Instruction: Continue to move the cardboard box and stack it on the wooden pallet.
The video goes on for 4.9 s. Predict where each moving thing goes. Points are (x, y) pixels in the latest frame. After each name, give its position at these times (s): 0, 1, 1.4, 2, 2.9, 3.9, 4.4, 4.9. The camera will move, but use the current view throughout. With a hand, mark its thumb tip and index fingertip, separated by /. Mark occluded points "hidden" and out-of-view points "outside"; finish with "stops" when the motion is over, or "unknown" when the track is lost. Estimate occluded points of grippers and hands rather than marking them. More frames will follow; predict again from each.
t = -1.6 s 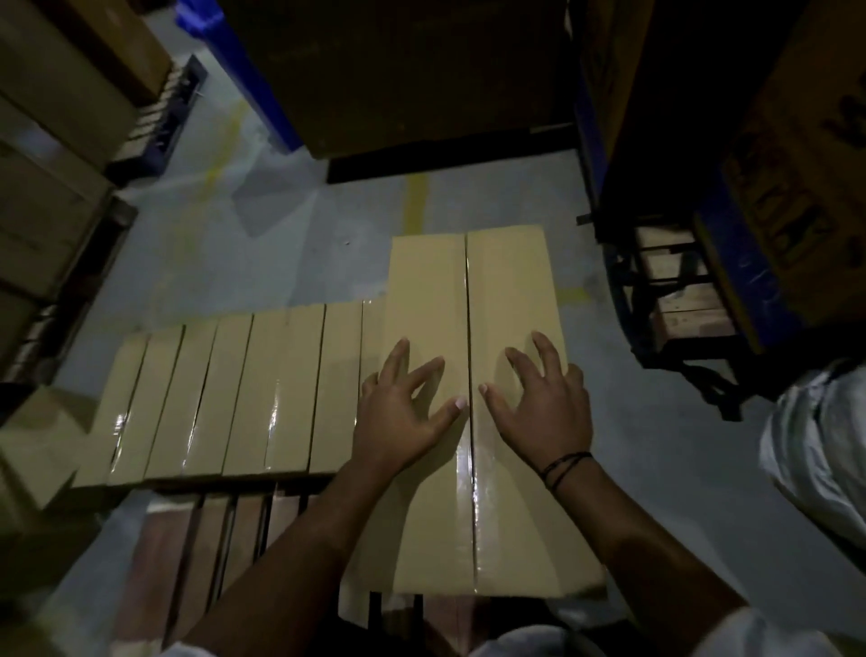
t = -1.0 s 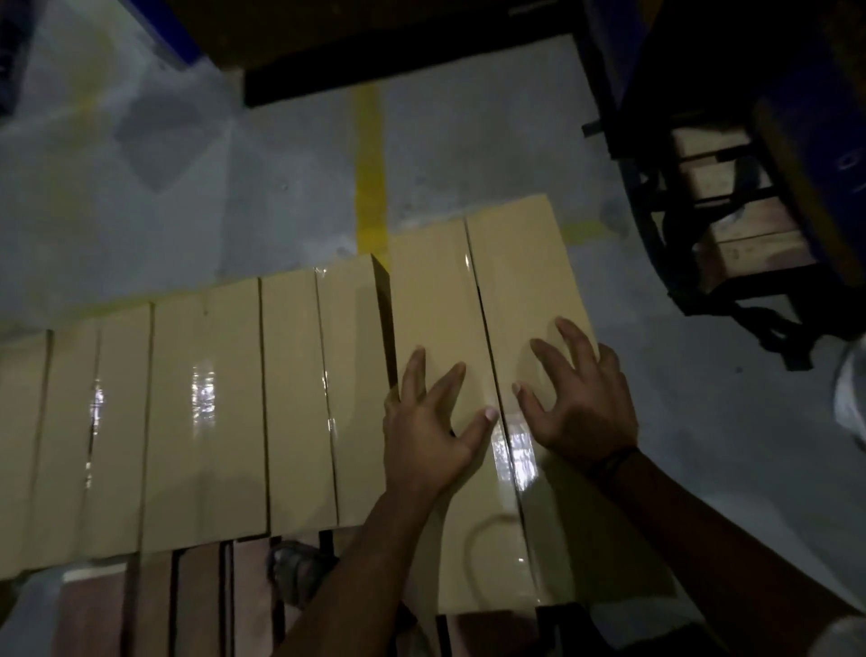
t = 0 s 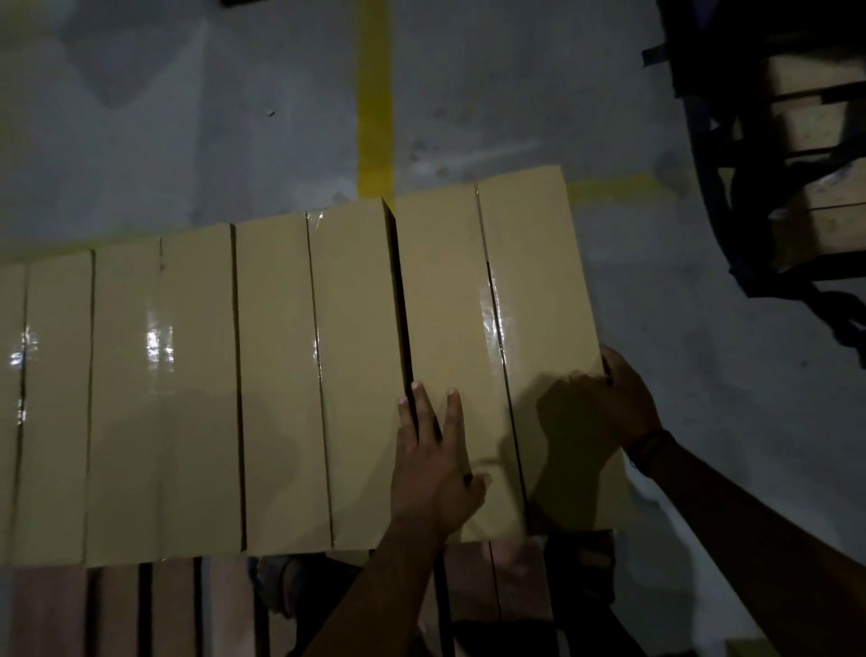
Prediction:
taped brown cardboard box: (503, 345) (489, 345) (489, 349) (488, 344) (494, 345) (497, 372) stops
left hand: (493, 472)/(449, 388) (489, 528)/(446, 406) (481, 524)/(444, 408) (480, 528)/(445, 408) (495, 491)/(444, 411) outside unknown
right hand: (578, 380)/(578, 367) (566, 385)/(578, 351) (565, 387)/(581, 349) (560, 391)/(579, 350) (567, 415)/(599, 370) outside unknown

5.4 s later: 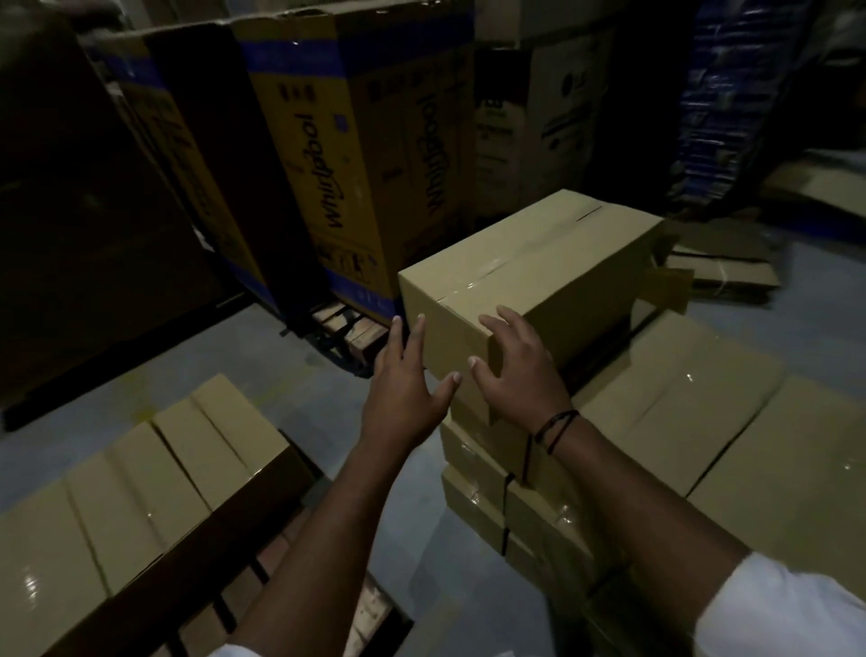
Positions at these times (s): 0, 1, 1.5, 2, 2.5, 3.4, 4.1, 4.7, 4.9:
taped brown cardboard box: (534, 278) (513, 267) (521, 275) (526, 289) (528, 289) (353, 324) (231, 491) (284, 534) (297, 537)
left hand: (460, 369)/(420, 311) (444, 308)/(440, 266) (486, 277)/(478, 257) (522, 252)/(520, 224) (527, 245)/(525, 219) (343, 281)/(307, 260) (207, 464)/(149, 463) (272, 522)/(225, 519) (289, 537)/(244, 533)
right hand: (470, 357)/(482, 317) (471, 308)/(501, 289) (511, 272)/(544, 258) (546, 246)/(581, 238) (545, 248)/(581, 239) (353, 280)/(375, 250) (206, 459)/(222, 416) (273, 513)/(277, 476) (290, 523)/(292, 489)

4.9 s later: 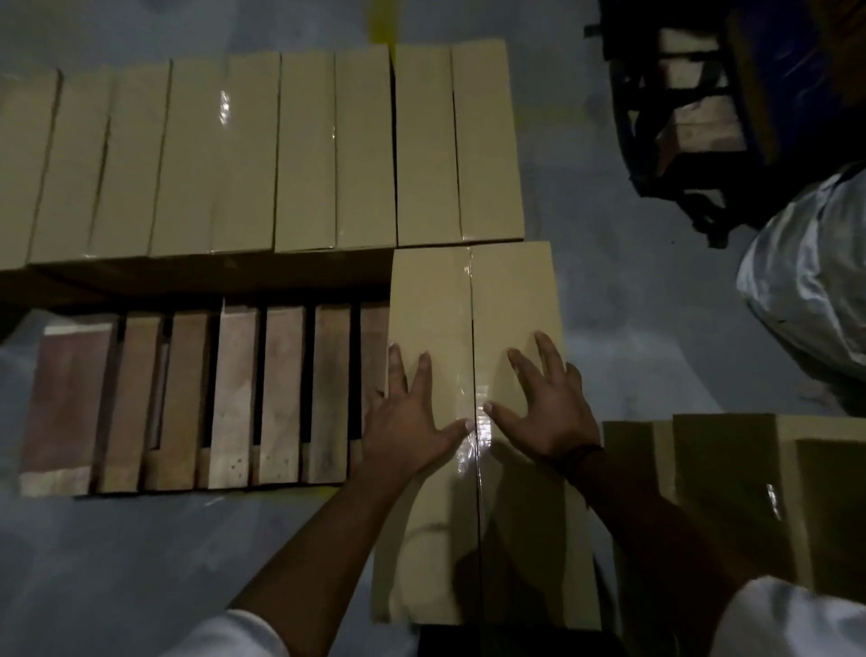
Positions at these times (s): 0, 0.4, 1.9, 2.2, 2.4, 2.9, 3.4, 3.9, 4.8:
taped brown cardboard box: (480, 420) (471, 399) (465, 375) (467, 380) (468, 381) (467, 373) (481, 370) stops
left hand: (474, 421)/(424, 351) (467, 408)/(427, 346) (442, 526)/(442, 460) (421, 534)/(444, 478) (417, 534)/(448, 477) (413, 527)/(446, 473) (503, 615)/(507, 540) outside unknown
right hand: (486, 400)/(513, 346) (479, 385)/(500, 340) (484, 507)/(505, 455) (509, 518)/(510, 478) (514, 515)/(512, 477) (518, 511)/(513, 474) (559, 631)/(560, 568) outside unknown

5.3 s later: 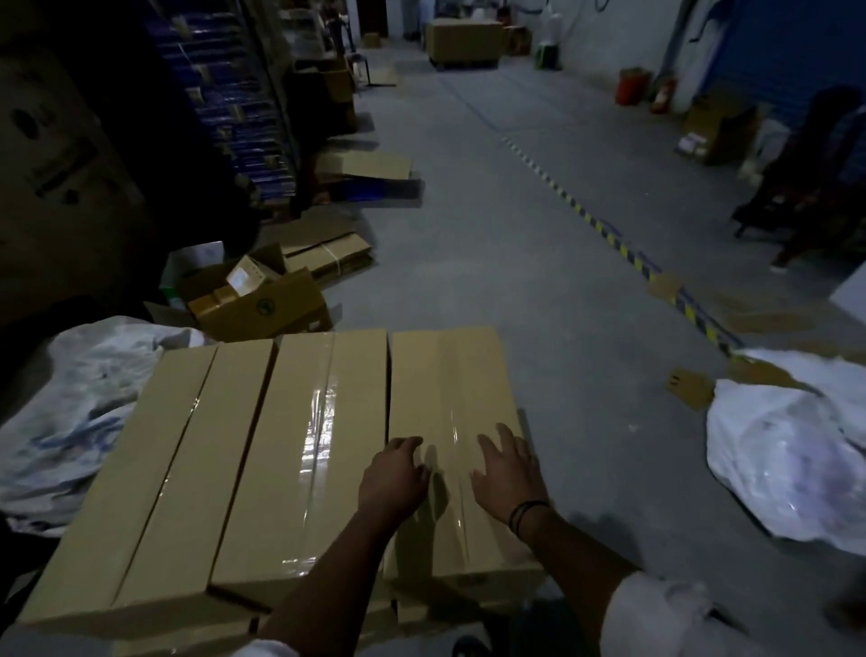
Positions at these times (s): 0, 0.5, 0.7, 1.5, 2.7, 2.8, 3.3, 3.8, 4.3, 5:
taped brown cardboard box: (457, 440) (459, 440) (458, 439) (468, 439) outside outside outside outside hidden hidden
left hand: (429, 465)/(419, 437) (430, 447)/(415, 418) (437, 436)/(418, 410) (464, 445)/(437, 405) outside/(422, 649) outside outside unknown
right hand: (474, 471)/(481, 436) (476, 443)/(485, 415) (473, 433)/(483, 404) (475, 426)/(494, 400) outside/(542, 603) outside/(542, 636) outside outside unknown

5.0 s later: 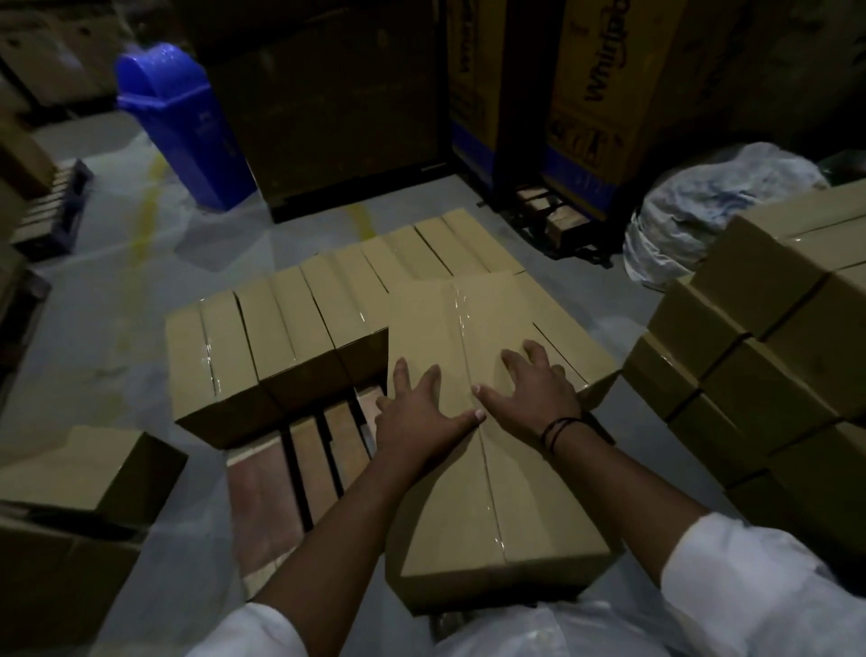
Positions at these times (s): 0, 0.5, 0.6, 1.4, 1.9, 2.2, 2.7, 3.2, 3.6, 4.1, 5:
taped brown cardboard box: (480, 427) (473, 415) (474, 407) (478, 394) (476, 397) (474, 397) (473, 398) (467, 383) (466, 377) stops
left hand: (486, 409)/(433, 365) (468, 382)/(425, 351) (471, 376)/(431, 347) (491, 359)/(457, 342) (489, 361)/(458, 346) (488, 364)/(458, 349) (489, 374)/(457, 355) (502, 414)/(473, 384) (495, 439)/(479, 409) (493, 439)/(478, 409) (498, 430)/(472, 404)
right hand: (474, 386)/(502, 352) (458, 363)/(479, 336) (463, 359)/(482, 333) (482, 345)/(488, 326) (483, 350)/(488, 330) (481, 353)/(487, 335) (482, 360)/(487, 340) (518, 399)/(522, 376) (537, 419)/(532, 386) (551, 434)/(542, 398) (530, 416)/(531, 377)

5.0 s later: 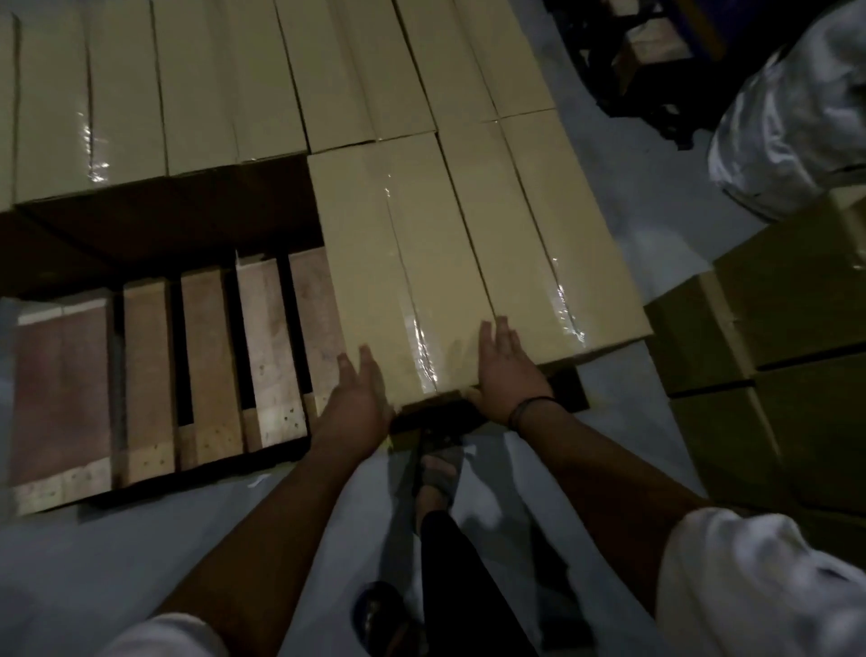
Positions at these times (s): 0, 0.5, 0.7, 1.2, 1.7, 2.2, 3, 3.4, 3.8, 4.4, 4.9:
taped brown cardboard box: (403, 271) (402, 248) (402, 248) (402, 248) (402, 248) hidden hidden hidden hidden hidden hidden
left hand: (397, 405)/(365, 346) (478, 519)/(406, 391) outside/(602, 429) unknown
right hand: (463, 392)/(489, 321) (481, 447)/(564, 309) (798, 532)/outside unknown

